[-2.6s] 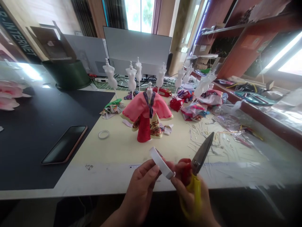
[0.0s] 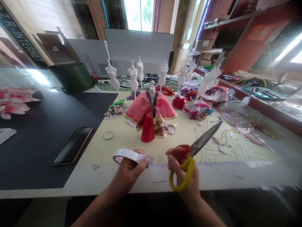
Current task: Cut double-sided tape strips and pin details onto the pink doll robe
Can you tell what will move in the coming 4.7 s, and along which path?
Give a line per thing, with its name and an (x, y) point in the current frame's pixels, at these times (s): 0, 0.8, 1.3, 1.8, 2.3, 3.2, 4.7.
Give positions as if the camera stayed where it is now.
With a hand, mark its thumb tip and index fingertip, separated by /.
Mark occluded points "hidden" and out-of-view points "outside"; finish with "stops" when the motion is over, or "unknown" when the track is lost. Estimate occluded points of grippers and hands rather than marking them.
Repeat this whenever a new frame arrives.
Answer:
white double-sided tape roll: (129, 158) (101, 119) (100, 120) (110, 124) (113, 125) (114, 126) (142, 146)
scissors with yellow and red handles: (192, 153) (156, 64) (165, 36) (173, 50) (166, 56) (177, 48) (176, 148)
doll mannequin in pink robe: (151, 112) (149, 109) (152, 98) (162, 90) (159, 93) stops
left hand: (148, 157)/(146, 163) (124, 115)/(126, 119) (121, 116)/(122, 123) (129, 121)/(130, 122) (131, 123)/(133, 126) (132, 124)/(133, 128) (153, 157)/(154, 161)
right hand: (170, 155)/(171, 153) (149, 88)/(154, 80) (157, 68)/(162, 60) (166, 67)/(171, 62) (161, 72)/(165, 66) (168, 65)/(173, 63) (160, 154)/(167, 153)

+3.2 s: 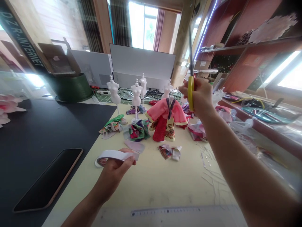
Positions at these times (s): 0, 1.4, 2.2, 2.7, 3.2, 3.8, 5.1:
white double-sided tape roll: (111, 160) (147, 190) (147, 189) (147, 193) (147, 192) (147, 191) (142, 187)
scissors with yellow and red handles: (191, 74) (193, 198) (191, 200) (188, 200) (187, 205) (185, 204) (185, 196)
left hand: (135, 156)/(135, 159) (162, 209)/(162, 215) (159, 208)/(161, 198) (164, 225)/(165, 213) (160, 209)/(162, 209) (163, 211)/(162, 206) (162, 201)/(159, 187)
right hand: (179, 89)/(185, 87) (173, 208)/(181, 204) (170, 213)/(174, 212) (167, 211)/(171, 209) (166, 211)/(170, 212) (165, 209)/(168, 209) (166, 201)/(172, 199)

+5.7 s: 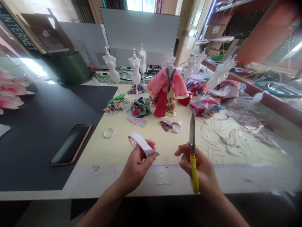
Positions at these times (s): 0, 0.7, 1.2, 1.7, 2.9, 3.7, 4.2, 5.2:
scissors with yellow and red handles: (193, 153) (176, 168) (173, 170) stops
left hand: (156, 153)/(154, 146) (153, 148)/(150, 137) (153, 151)/(151, 138) stops
right hand: (177, 161)/(178, 152) (175, 195)/(177, 168) (173, 197)/(175, 172) (172, 195)/(173, 171) (178, 187)/(175, 175) (173, 184)/(171, 170) (174, 183)/(176, 177) (173, 184)/(177, 178)

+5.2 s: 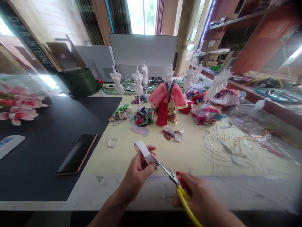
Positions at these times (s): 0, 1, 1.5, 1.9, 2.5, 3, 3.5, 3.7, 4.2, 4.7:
white double-sided tape roll: (144, 152) (143, 152) (144, 153) (143, 152) (140, 153) (140, 155) (141, 155) (141, 155) (143, 154) (149, 157)
scissors with yellow and red handles: (177, 182) (181, 183) (187, 183) (187, 183) (188, 182) (189, 181) (189, 179) (189, 179) (197, 182) (194, 193)
left hand: (156, 161)/(155, 149) (157, 162)/(157, 153) (158, 164)/(158, 154) (157, 163)/(158, 153) (154, 161)/(157, 162) (155, 162)/(158, 162) (155, 166)/(158, 165) (155, 166)/(157, 165) (153, 169)/(154, 163) (155, 178)/(162, 169)
right hand: (176, 197)/(180, 191) (184, 203)/(184, 186) (189, 215)/(186, 180) (193, 219)/(186, 179) (193, 218)/(189, 178) (194, 219)/(190, 175) (194, 212)/(190, 173) (193, 207)/(191, 172) (204, 205)/(195, 177) (202, 221)/(201, 202)

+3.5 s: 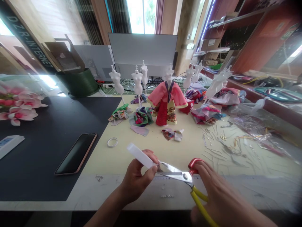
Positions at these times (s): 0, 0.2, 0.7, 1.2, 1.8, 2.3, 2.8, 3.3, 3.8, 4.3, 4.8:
white double-sided tape roll: (140, 155) (140, 155) (142, 153) (148, 157) (151, 159) (154, 161) (154, 161) (151, 155) (147, 146) (145, 140) (129, 138)
scissors with yellow and red handles: (189, 179) (189, 178) (196, 181) (193, 194) (192, 198) (193, 200) (194, 200) (193, 199) (197, 196) (199, 196) (198, 190)
thin cut strip of tape: hidden hidden hidden hidden hidden hidden hidden (157, 188) (164, 182) (165, 182) (166, 175)
left hand: (155, 166)/(157, 165) (154, 165)/(156, 165) (152, 169)/(154, 163) (154, 178)/(161, 169) (154, 183)/(163, 174) (153, 187)/(167, 178) (154, 187)/(167, 178) (154, 176)/(162, 166) (151, 143)/(155, 155) (148, 138)/(154, 143) (136, 144)/(133, 150)
right hand: (194, 211)/(190, 173) (193, 207)/(191, 171) (204, 205)/(194, 176) (201, 221)/(200, 201) (200, 220)/(197, 203) (202, 219)/(201, 207) (204, 220)/(199, 206) (205, 217)/(201, 208) (205, 222)/(205, 209) (206, 223)/(209, 210) (203, 216)/(205, 206)

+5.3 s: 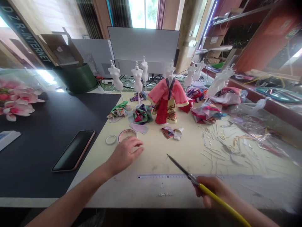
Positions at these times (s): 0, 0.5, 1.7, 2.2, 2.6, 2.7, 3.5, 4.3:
scissors with yellow and red handles: (195, 181) (195, 183) (275, 156) (279, 158) (284, 159) stops
thin cut strip of tape: (166, 167) (168, 159) (161, 152) (161, 152) (163, 159) (166, 167) (168, 191) (164, 194)
left hand: (143, 148)/(144, 147) (169, 160)/(166, 161) (163, 153)/(160, 157) (162, 154)/(159, 157) (163, 161)/(160, 164) (165, 169)/(163, 173) (165, 186)/(166, 188) (153, 204)/(158, 197)
right hand: (202, 201)/(202, 198) (199, 199)/(202, 198) (270, 154)/(278, 156) unknown

